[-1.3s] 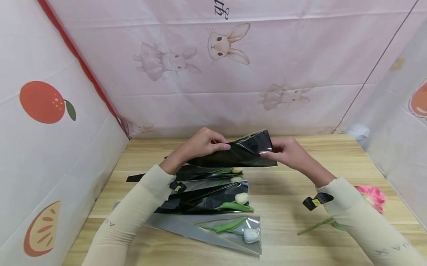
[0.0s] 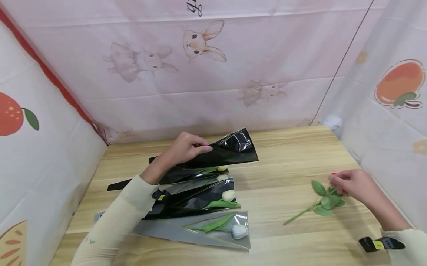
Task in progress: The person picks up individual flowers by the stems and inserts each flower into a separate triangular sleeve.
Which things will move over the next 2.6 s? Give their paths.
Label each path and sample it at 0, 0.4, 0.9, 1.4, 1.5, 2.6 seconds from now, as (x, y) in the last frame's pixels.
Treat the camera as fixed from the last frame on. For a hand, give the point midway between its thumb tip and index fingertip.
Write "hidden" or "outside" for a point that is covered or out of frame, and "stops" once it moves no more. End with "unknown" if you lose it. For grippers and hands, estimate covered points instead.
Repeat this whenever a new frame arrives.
pink rose with leafy stem: (330, 199) (330, 197) (329, 195) (334, 194) (334, 188) (332, 98)
left hand: (208, 150) (205, 149) (204, 149) (203, 149) (202, 149) (199, 145)
right hand: (326, 181) (338, 194) (333, 194) (336, 189) (335, 182) (335, 92)

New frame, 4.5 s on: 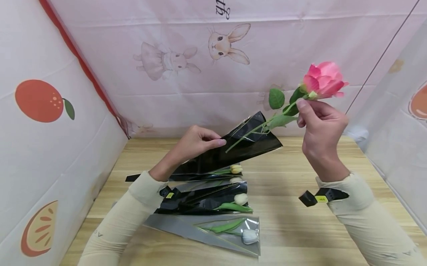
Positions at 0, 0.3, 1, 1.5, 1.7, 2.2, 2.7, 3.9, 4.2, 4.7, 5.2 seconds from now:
pink rose with leafy stem: (292, 108) (281, 113) (265, 121) (255, 129) (253, 128) (252, 128) (250, 133) stops
left hand: (221, 145) (223, 143) (228, 138) (230, 141) (230, 142) (230, 141) (228, 139) (225, 138) (224, 136) stops
right hand: (296, 102) (286, 106) (269, 114) (257, 124) (256, 124) (255, 124) (252, 129) (258, 133) (261, 137) (264, 137) (273, 140)

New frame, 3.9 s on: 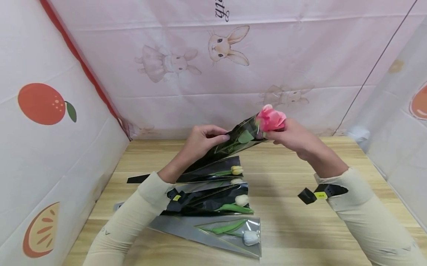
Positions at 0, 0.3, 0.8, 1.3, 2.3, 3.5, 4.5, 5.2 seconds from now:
pink rose with leafy stem: (250, 133) (249, 130) (249, 130) (250, 133) (252, 142) (243, 145) (242, 144) (238, 144)
right hand: (259, 132) (263, 135) (265, 135) (274, 138) (276, 113) (257, 118) (259, 152) (251, 150)

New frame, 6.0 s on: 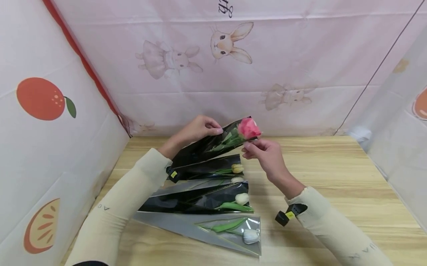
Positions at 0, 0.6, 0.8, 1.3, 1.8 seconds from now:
pink rose with leafy stem: (232, 138) (226, 138) (225, 140) (225, 146) (224, 148)
left hand: (219, 132) (214, 134) (214, 136) (212, 141) (208, 142)
right hand: (241, 146) (233, 144) (231, 145) (229, 149) (231, 154)

